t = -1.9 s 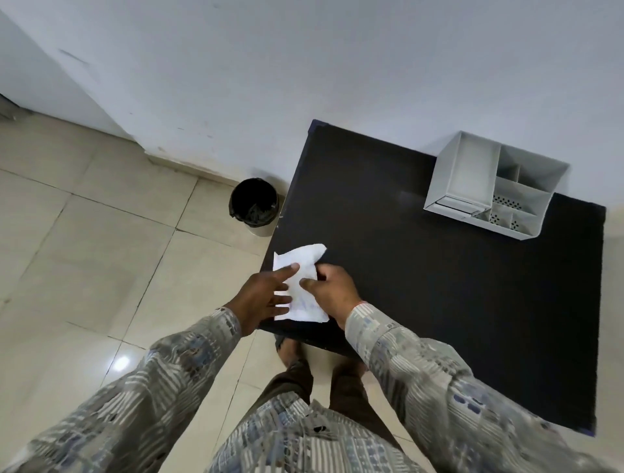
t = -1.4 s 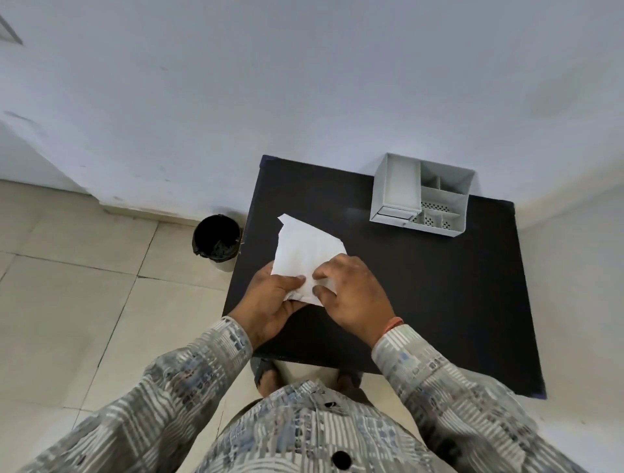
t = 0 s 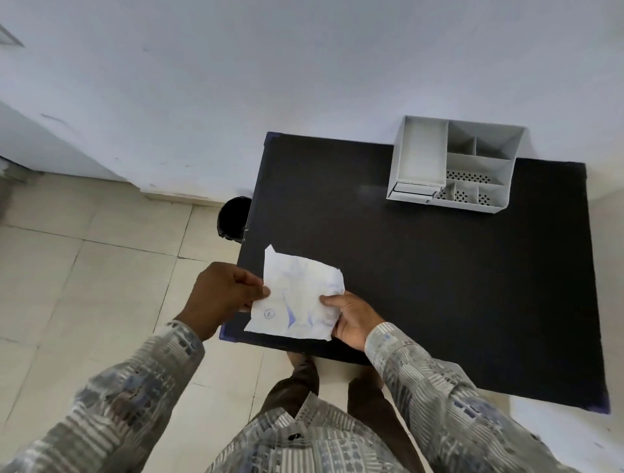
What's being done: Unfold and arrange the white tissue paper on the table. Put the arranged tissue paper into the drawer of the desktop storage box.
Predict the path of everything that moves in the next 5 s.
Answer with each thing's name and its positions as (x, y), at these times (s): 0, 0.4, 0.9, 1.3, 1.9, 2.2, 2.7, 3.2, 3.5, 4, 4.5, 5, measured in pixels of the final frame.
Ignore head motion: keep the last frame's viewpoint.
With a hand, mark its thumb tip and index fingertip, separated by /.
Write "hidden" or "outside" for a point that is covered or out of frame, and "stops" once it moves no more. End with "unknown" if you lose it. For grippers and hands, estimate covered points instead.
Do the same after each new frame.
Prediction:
white paper wrapper with blue print: (296, 295) (294, 286) (293, 296) (292, 291) (285, 292) (281, 292) (292, 291) (296, 296) (295, 294) (288, 289) (304, 313) (304, 313)
plain white tissue pad: hidden hidden hidden hidden (329, 301) (329, 303) (336, 296) (340, 303) (349, 303) (361, 302) (357, 300) (389, 229)
left hand: (270, 289)/(264, 290) (262, 279)/(259, 280) (271, 291)/(267, 291) (277, 288)/(275, 287) (281, 289)/(265, 277) (270, 289)/(257, 275) (286, 317)/(302, 282) (282, 309)/(304, 276) (290, 321)/(306, 283) (289, 326)/(303, 285) (351, 303)/(356, 277) (395, 238)/(394, 228)
right hand: (319, 302)/(315, 292) (339, 283)/(327, 288) (349, 301)/(339, 303) (354, 305)/(347, 304) (327, 290)/(331, 295) (329, 296)/(331, 297) (326, 299)/(334, 295) (331, 300)/(341, 297) (337, 303)/(349, 303) (374, 312)/(379, 306) (367, 296)/(370, 296) (407, 303)/(425, 246)

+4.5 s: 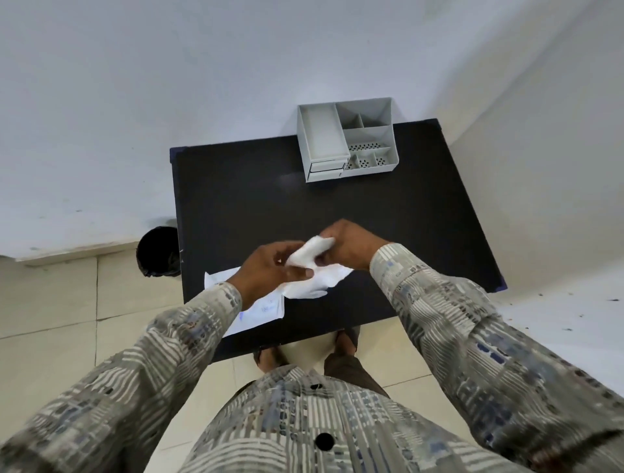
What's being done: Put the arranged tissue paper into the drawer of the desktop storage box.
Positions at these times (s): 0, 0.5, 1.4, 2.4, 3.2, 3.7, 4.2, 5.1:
plain white tissue pad: (314, 268) (321, 195) (416, 232) (366, 177) (378, 214) (389, 204) (408, 194) (416, 200)
left hand: (310, 271)/(306, 250) (329, 199)/(325, 194) (433, 256)/(414, 236) (332, 136)/(332, 152) (377, 238)/(375, 217) (392, 226)/(385, 219) (337, 140)/(328, 142) (422, 234)/(413, 210)
right hand: (321, 261)/(324, 260) (356, 246)/(353, 200) (418, 209)/(404, 201) (376, 204)/(372, 191) (407, 160)/(395, 162) (414, 187)/(385, 198) (418, 212)/(412, 199) (433, 227)/(411, 198)

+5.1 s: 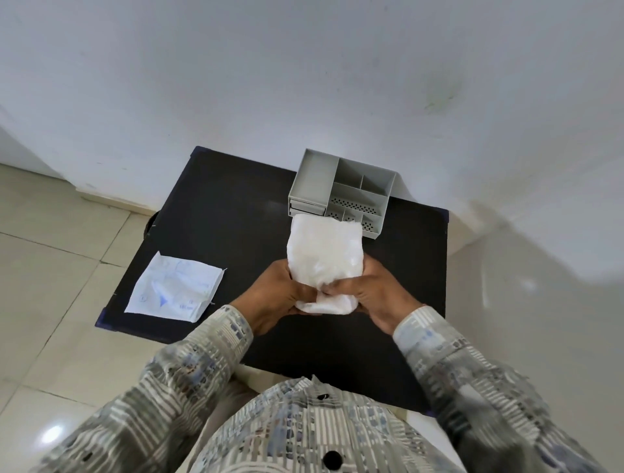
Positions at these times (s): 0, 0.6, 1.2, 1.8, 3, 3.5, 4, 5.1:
plain white tissue pad: (326, 260) (315, 265) (312, 254) (321, 228) (315, 219) (316, 223) (290, 228) (302, 223)
small grey organizer drawer: (307, 207) (307, 207) (307, 207) (306, 204) (290, 212) (287, 213) (289, 180) (289, 180)
left hand: (316, 296)/(323, 270) (311, 285)/(305, 269) (296, 245)/(288, 249) (289, 204)/(295, 202) (281, 229)/(283, 230) (276, 234)/(278, 238) (281, 241)/(275, 210) (279, 226)/(285, 221)
right hand: (322, 291)/(326, 258) (318, 284)/(334, 246) (319, 272)/(319, 251) (321, 240)/(327, 232) (318, 232)/(324, 222) (318, 235)/(325, 227) (300, 241)/(306, 236) (307, 234)/(313, 226)

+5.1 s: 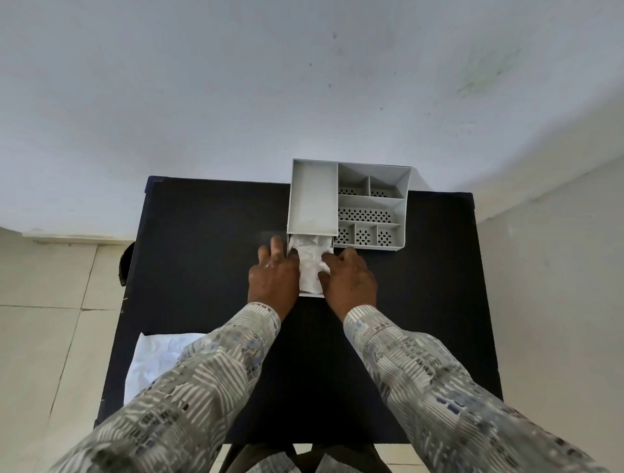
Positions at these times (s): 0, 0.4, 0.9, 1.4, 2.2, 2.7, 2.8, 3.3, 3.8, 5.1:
plain white tissue pad: (311, 262) (306, 258) (308, 248) (302, 246) (311, 250) (316, 252) (311, 256) (310, 251) (310, 251) (301, 244)
small grey organizer drawer: (311, 268) (311, 268) (311, 268) (311, 268) (311, 268) (311, 268) (311, 268) (304, 261) (305, 259) (304, 249)
left hand: (285, 274)/(288, 261) (309, 291)/(304, 259) (304, 294)/(311, 265) (308, 291)/(316, 261) (303, 292)/(313, 264) (294, 289)/(294, 261) (294, 289)/(289, 254) (281, 285)/(297, 258) (300, 276)/(303, 251) (297, 260)/(296, 257)
right hand: (321, 276)/(325, 261) (320, 265)/(328, 237) (303, 276)/(300, 253) (303, 278)/(281, 240) (315, 289)/(309, 260) (323, 296)/(324, 263) (325, 287)/(323, 260) (320, 281)/(310, 255) (328, 278)/(323, 267) (322, 274)/(309, 235)

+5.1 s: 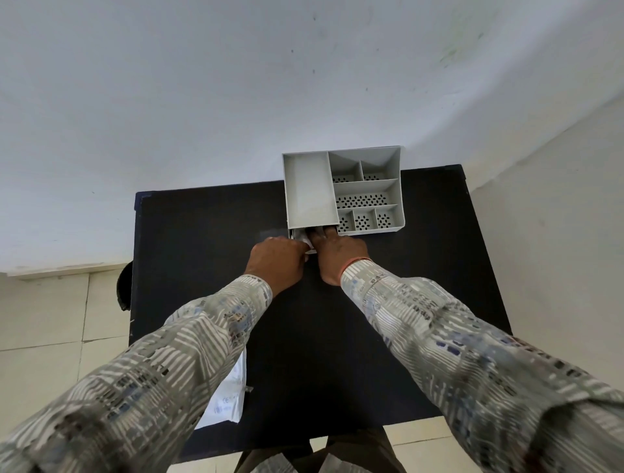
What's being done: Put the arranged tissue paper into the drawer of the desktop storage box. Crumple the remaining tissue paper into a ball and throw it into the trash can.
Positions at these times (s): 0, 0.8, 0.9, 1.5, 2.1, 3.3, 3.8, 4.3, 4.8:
white paper wrapper with blue print: (227, 398) (227, 398) (227, 398) (186, 398) (173, 430) hidden hidden hidden outside
left hand: (303, 254)/(300, 251) (301, 257)/(295, 241) (301, 258)/(295, 243) (198, 368)/(167, 350) (213, 379)/(197, 348) outside outside outside outside
right hand: (329, 264)/(311, 228) (336, 262)/(330, 241) (336, 264)/(330, 243) (242, 355)/(254, 332) (203, 359)/(195, 362) outside unknown

